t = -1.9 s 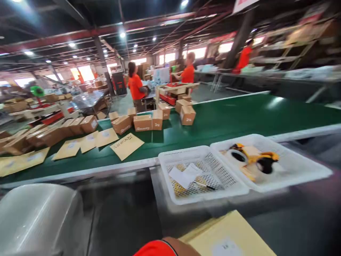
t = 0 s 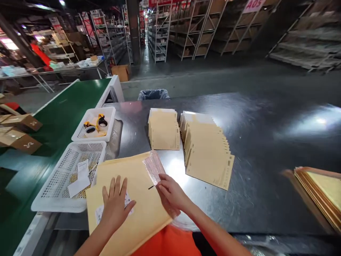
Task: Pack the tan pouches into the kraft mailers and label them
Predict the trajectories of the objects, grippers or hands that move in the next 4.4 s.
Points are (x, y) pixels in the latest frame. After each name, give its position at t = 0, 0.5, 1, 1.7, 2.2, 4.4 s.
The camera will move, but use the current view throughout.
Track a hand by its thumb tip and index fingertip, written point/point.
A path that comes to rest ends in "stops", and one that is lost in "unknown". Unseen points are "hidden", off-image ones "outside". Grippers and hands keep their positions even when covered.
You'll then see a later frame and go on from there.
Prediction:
kraft bubble mailer: (133, 203) (122, 198) (119, 193) (114, 190) (116, 193) hidden
peeled adhesive liner strips: hidden hidden (173, 182) (153, 201) (179, 154) (211, 190)
left hand: (128, 193)/(124, 178) (137, 192)/(136, 175) (135, 192)/(134, 175) (129, 194)/(128, 177) (132, 194)/(130, 177) (131, 191)/(133, 185)
right hand: (159, 185)/(156, 189) (171, 208)/(169, 211) (180, 181)/(181, 184) (150, 212)/(151, 207) (184, 166)/(187, 175) (222, 179)/(225, 184)

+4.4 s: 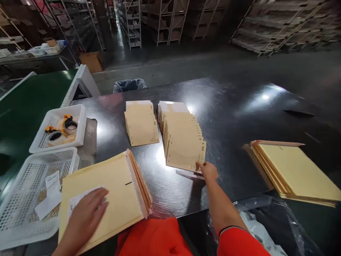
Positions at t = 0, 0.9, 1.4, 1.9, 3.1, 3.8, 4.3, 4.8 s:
kraft bubble mailer: (102, 201) (117, 218) (109, 205) (105, 204) (106, 202) hidden hidden hidden
tan flat pouch: (185, 153) (153, 185) hidden hidden hidden hidden hidden hidden
tan flat pouch: hidden (186, 151) (186, 151) (186, 151) (186, 151) (186, 151) (187, 152) (167, 163)
peeled adhesive liner strips: (189, 175) (194, 218) hidden hidden (150, 193) (163, 193) (189, 162) (197, 185)
left hand: (103, 203)/(107, 195) (144, 202)/(144, 204) (125, 202)/(128, 183) (122, 204)/(128, 186) (128, 198)/(125, 177) unknown
right hand: (197, 163)/(201, 167) (159, 192)/(153, 183) (160, 213)/(156, 207) unknown

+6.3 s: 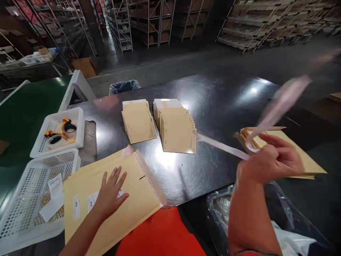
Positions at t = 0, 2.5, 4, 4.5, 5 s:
kraft bubble mailer: hidden (103, 189) (123, 194) (116, 195) (113, 193)
tan flat pouch: (180, 139) (184, 142) (148, 162) hidden hidden
left hand: (126, 190)/(129, 173) (128, 194)/(133, 185) (151, 184)/(151, 185) (126, 192)/(127, 175) (126, 190)/(126, 174)

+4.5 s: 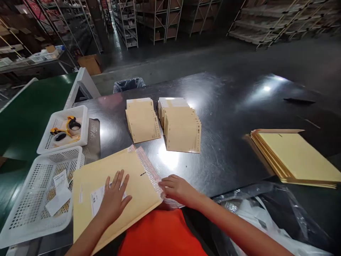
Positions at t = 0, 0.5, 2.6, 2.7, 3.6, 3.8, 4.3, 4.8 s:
kraft bubble mailer: hidden hidden (109, 186) (109, 186) (123, 195) (119, 195) (116, 194) (111, 193)
peeled adhesive liner strips: hidden (206, 168) hidden hidden hidden hidden (171, 164) hidden
left hand: (128, 193)/(129, 176) (128, 190)/(128, 174) (130, 189)/(139, 180) (132, 187)/(137, 183) (130, 189)/(135, 171) (124, 194)/(128, 177) (125, 194)/(130, 177) (130, 195)/(135, 176)
right hand: (163, 195)/(162, 194) (173, 171)/(176, 172) unknown

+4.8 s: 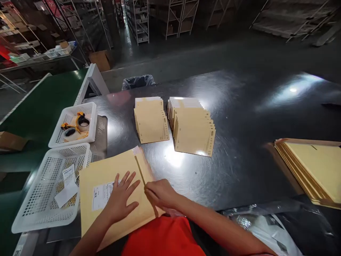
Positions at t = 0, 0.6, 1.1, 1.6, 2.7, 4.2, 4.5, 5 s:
kraft bubble mailer: hidden hidden (121, 186) (121, 186) (128, 191) (116, 190) (114, 192) (121, 199)
tan flat pouch: (153, 129) (153, 129) (153, 129) (154, 130) (156, 168) hidden hidden hidden
peeled adhesive liner strips: hidden hidden (177, 181) (168, 153) (189, 216) (169, 199) (155, 172) (164, 196)
right hand: (148, 188)/(151, 192) (160, 210)/(162, 209) (181, 156)/(180, 157) (163, 133)/(167, 133) (154, 187)/(149, 186) (135, 160)/(139, 162) (144, 178)/(146, 180) (166, 191)/(170, 198)

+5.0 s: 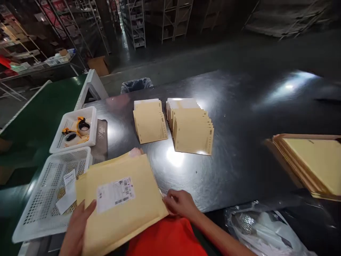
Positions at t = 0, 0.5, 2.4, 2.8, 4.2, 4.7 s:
kraft bubble mailer: hidden (111, 187) (122, 200) (118, 196) hidden hidden
peeled adhesive liner strips: (164, 196) (197, 160) hidden hidden (195, 155) hidden
left hand: (93, 198)/(94, 194) (122, 193)/(125, 185) (128, 197)/(133, 183) (136, 197)/(140, 182) unknown
right hand: (167, 191)/(170, 197) (203, 145)/(209, 147) unknown

